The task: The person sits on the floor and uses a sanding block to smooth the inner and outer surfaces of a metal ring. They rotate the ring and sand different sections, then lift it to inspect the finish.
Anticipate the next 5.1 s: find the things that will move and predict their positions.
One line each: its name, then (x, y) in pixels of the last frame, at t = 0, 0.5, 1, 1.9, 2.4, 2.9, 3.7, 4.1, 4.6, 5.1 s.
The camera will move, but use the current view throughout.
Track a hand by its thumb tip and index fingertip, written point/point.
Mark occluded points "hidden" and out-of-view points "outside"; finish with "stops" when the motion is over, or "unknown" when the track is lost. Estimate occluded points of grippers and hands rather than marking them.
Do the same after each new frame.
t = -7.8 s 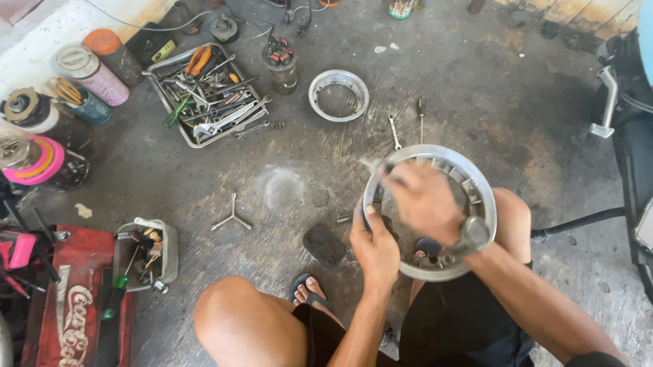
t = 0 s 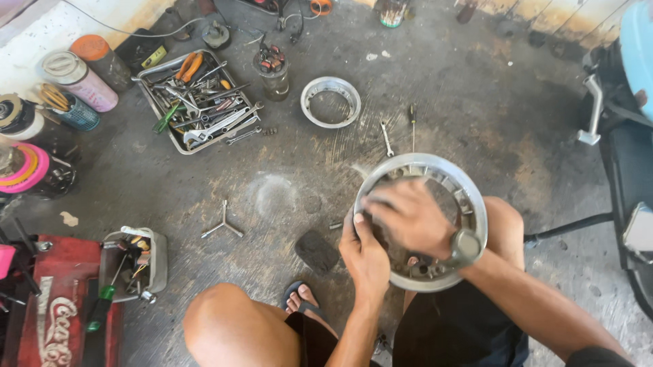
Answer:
small dark sanding pad: (373, 204) (374, 206) (372, 198) (400, 166) (396, 169) (381, 183) (385, 174) (368, 200) (371, 195) (374, 195)
right hand: (480, 186)/(474, 196) (480, 190)/(474, 200) (478, 189)/(472, 199) (488, 175)/(483, 184) (485, 172)/(480, 180) (482, 169)/(476, 179) (478, 165)/(471, 176) (477, 170)/(471, 181) (479, 172)/(473, 182) (481, 177)/(475, 186)

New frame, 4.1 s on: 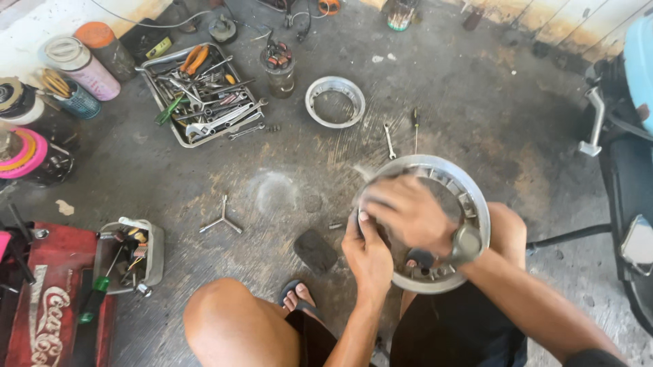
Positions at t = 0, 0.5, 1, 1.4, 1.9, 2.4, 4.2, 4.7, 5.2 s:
small dark sanding pad: (373, 200) (376, 196) (379, 196) (386, 187) (384, 191) (377, 197) (389, 180) (394, 177) (394, 173)

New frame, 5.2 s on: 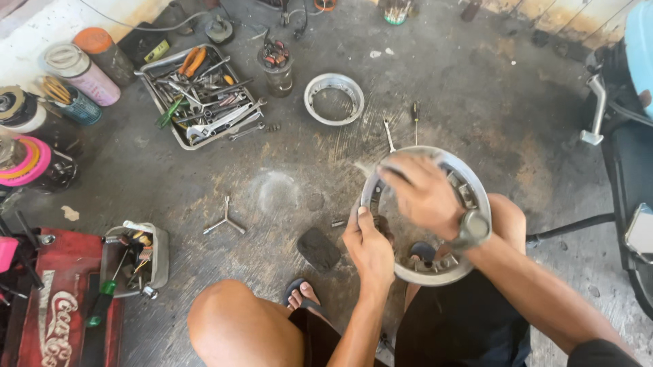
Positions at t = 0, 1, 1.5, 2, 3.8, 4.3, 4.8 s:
large silver metal wheel rim ring: (425, 215) (427, 216) (428, 218) (428, 217) (337, 184) (395, 189) (387, 181)
small dark sanding pad: (393, 172) (396, 168) (398, 171) (395, 173) (457, 149) (429, 124) (448, 132)
left hand: (318, 220)/(322, 227) (317, 223)/(321, 230) (319, 221)/(323, 229) (319, 223)/(324, 230) (260, 146)/(267, 152) (291, 165)/(299, 172) (269, 170)/(277, 177)
right hand: (488, 163)/(483, 173) (490, 170)/(484, 179) (489, 171)/(484, 181) (488, 175)/(484, 184) (536, 155)/(538, 162) (497, 141)/(504, 147) (519, 136)/(522, 142)

